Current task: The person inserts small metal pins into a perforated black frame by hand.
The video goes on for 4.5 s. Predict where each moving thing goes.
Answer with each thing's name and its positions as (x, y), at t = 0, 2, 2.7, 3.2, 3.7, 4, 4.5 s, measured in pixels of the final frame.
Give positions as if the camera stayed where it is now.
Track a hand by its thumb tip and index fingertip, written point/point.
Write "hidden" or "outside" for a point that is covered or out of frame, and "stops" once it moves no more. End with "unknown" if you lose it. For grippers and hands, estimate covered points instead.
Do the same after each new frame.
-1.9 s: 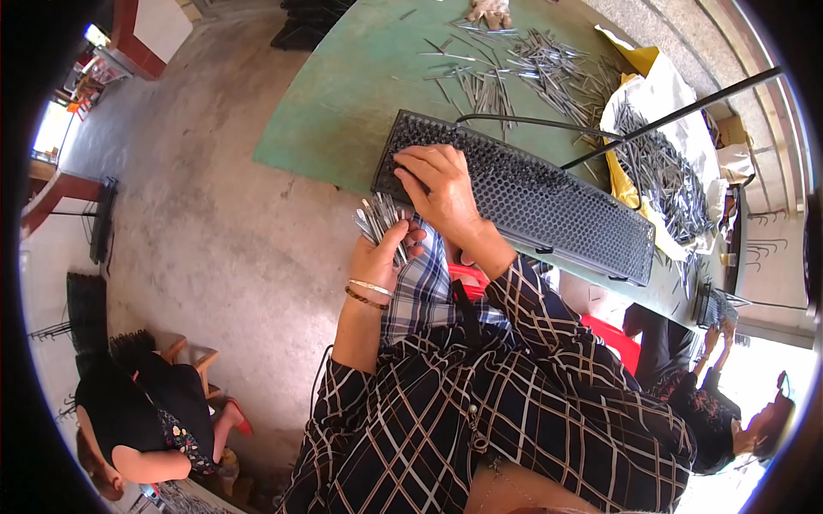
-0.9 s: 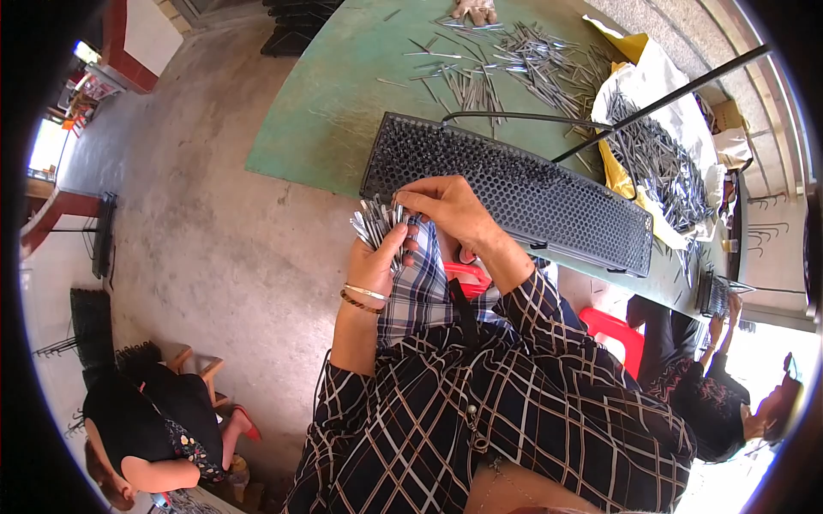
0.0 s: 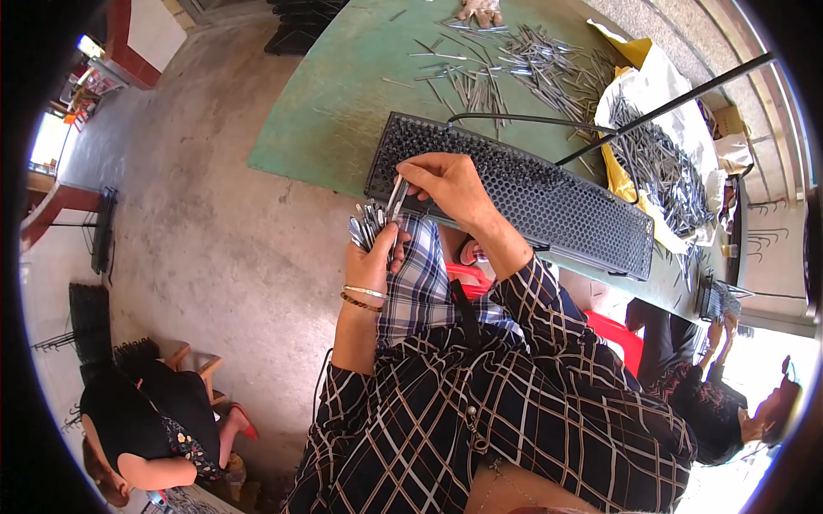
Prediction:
metal pin: hidden hidden hidden hidden (396, 210) (402, 190) (402, 182)
right hand: (406, 169)/(400, 169) (388, 160)/(390, 149) (370, 165)/(367, 156) (371, 174)/(372, 162) (398, 189)/(392, 194) (411, 162)/(404, 164) (401, 159)/(402, 147)

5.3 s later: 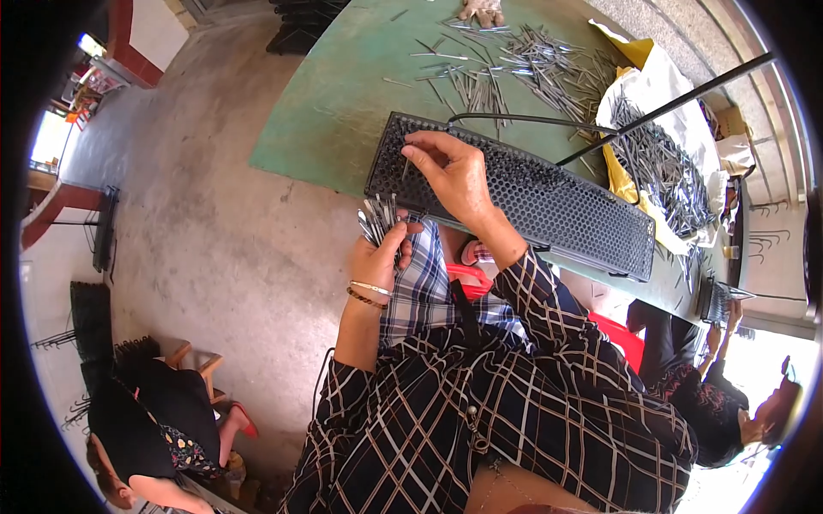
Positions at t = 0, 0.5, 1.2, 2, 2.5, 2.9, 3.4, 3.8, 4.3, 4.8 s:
bundle of metal pins: (379, 222) (381, 223) (374, 226) (374, 227) (374, 228) (400, 228) (403, 225) (407, 223) (400, 224) (398, 225)
right hand: (410, 155)/(411, 143) (399, 172)/(401, 163) (398, 157)/(399, 153) (377, 181)/(380, 173) (384, 184)/(387, 175) (423, 198)/(423, 198) (429, 151)/(429, 144) (422, 157)/(421, 147) (419, 167)/(420, 157) (417, 173)/(415, 163)

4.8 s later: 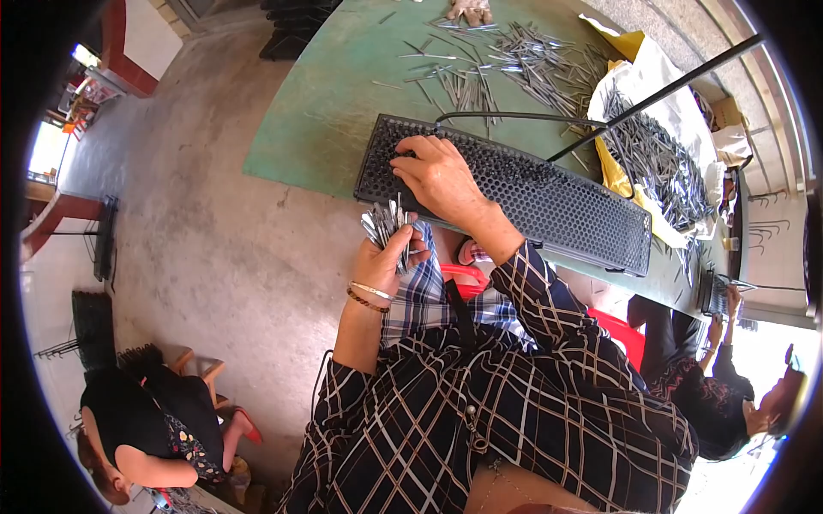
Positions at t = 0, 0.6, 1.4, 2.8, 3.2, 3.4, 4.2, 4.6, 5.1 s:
metal pin: hidden hidden hidden (422, 214) (424, 199) (424, 197) hidden hidden hidden
right hand: (402, 175)/(400, 165) (415, 180)/(413, 175) (410, 173)/(410, 162) (427, 200)/(425, 196) (435, 183)/(429, 173) (439, 170)/(432, 160) (414, 174)/(412, 161) (418, 203)/(418, 196) (433, 165)/(437, 152)

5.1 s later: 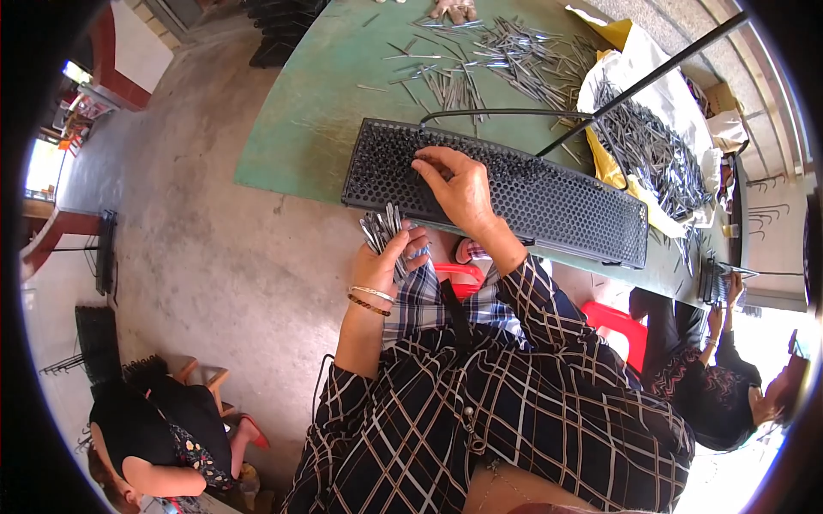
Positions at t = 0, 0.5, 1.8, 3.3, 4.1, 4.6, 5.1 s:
metal pin: hidden hidden hidden (383, 219) (377, 181) hidden hidden
right hand: (420, 166)/(423, 153) (415, 178)/(416, 165) (389, 163)/(395, 156) (383, 200)/(386, 188) (383, 168)/(388, 161) (377, 185)/(378, 174) (386, 213)/(387, 211)

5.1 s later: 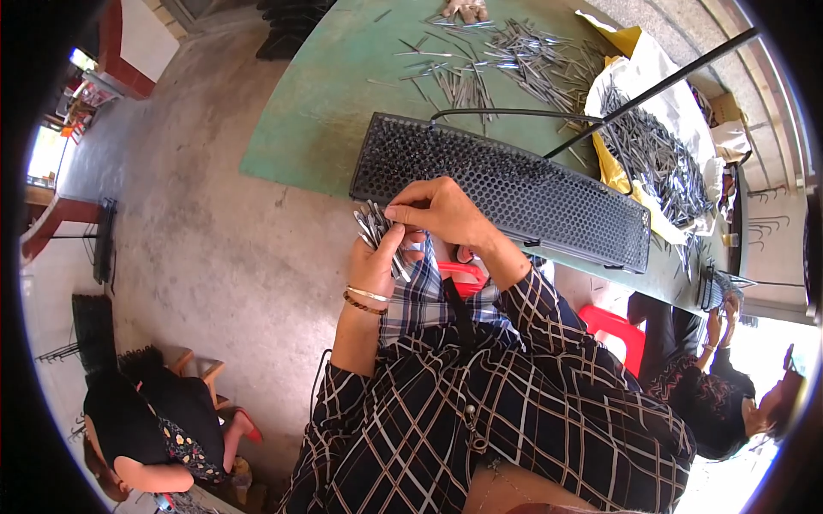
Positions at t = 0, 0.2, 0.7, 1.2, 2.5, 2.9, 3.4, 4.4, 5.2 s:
metal pin: hidden (397, 210) (374, 180) (374, 178) hidden hidden hidden hidden hidden
metal pin: hidden hidden hidden hidden hidden hidden (404, 179) hidden (386, 185)
left hand: (399, 224)/(404, 214) (397, 223)/(406, 215) (390, 229)/(398, 223) (394, 229)/(403, 225) (401, 230)/(409, 225) (408, 231)/(416, 226) stops
right hand: (395, 208)/(395, 207) (399, 194)/(398, 191) (374, 169)/(377, 157) (378, 166)/(382, 156) (379, 185)/(378, 175) (394, 211)/(395, 208) (406, 160)/(403, 157) (395, 156)/(399, 155) (394, 169)/(397, 164)

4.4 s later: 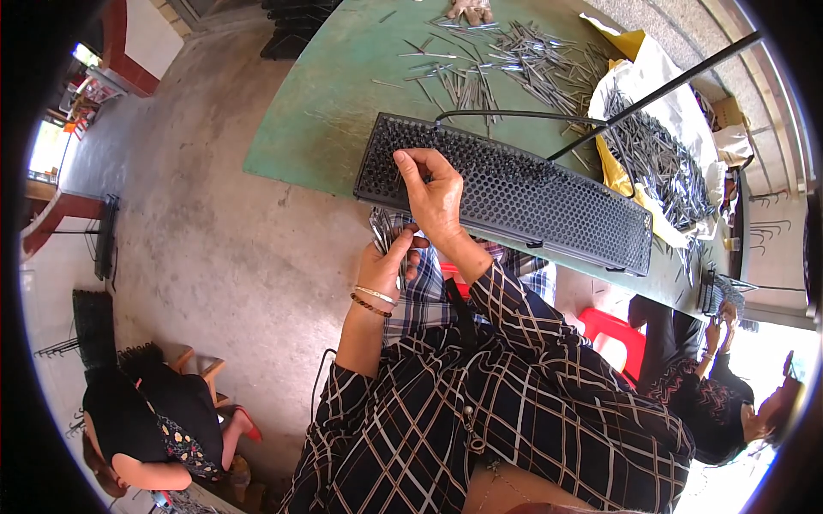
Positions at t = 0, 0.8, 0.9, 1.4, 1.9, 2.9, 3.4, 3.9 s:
right hand: (398, 157)/(402, 156) (397, 170)/(400, 165) (398, 171)/(402, 165) (402, 171)/(405, 166) (392, 187)/(394, 177) (431, 187)/(428, 184) stops

